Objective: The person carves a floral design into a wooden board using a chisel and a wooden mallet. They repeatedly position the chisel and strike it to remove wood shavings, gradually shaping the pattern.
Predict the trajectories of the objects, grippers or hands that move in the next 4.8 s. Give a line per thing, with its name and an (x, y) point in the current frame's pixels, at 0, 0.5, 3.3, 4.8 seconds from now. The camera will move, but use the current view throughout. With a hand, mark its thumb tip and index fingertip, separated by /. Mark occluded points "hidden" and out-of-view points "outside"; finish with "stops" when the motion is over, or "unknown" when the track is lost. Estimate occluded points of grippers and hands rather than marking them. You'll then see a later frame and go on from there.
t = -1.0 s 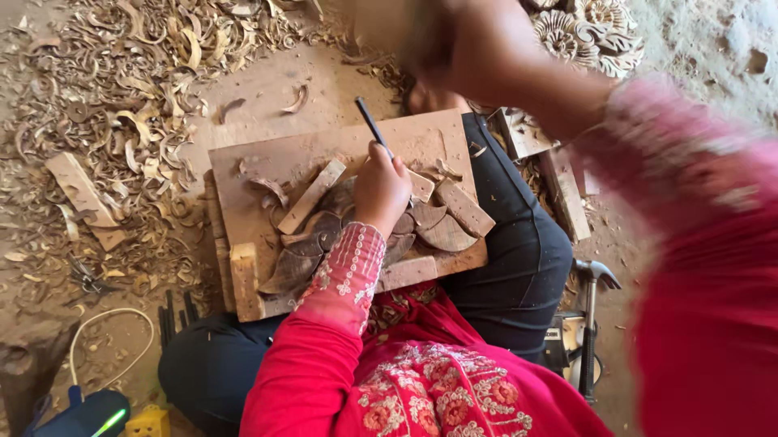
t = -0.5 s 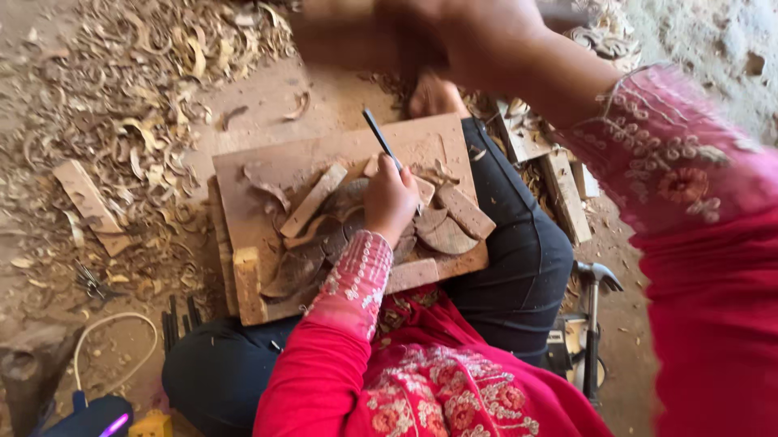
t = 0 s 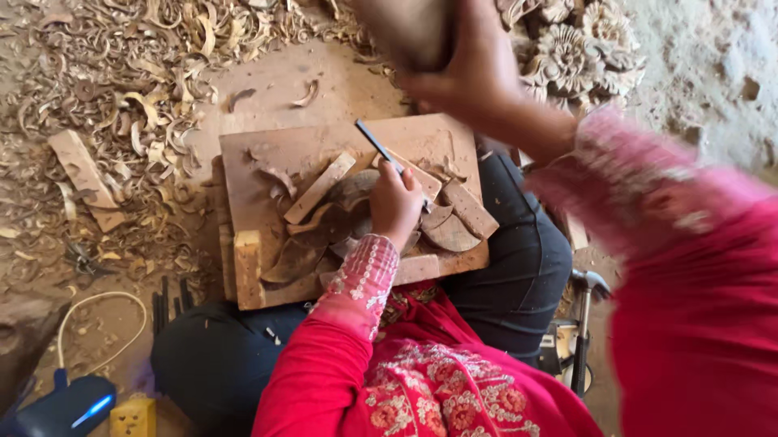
thin dark metal chisel: (391, 163) (389, 180) (399, 141) (404, 178)
wooden mallet: (416, 30) (396, 100) (446, 16) (375, 128)
left hand: (408, 173)/(400, 175) (407, 178)/(399, 177) (411, 149)/(398, 147) (416, 173)/(408, 178)
right hand: (396, 74)/outside (404, 97)/(380, 22) (445, 57)/(463, 9) (402, 145)/(346, 99)

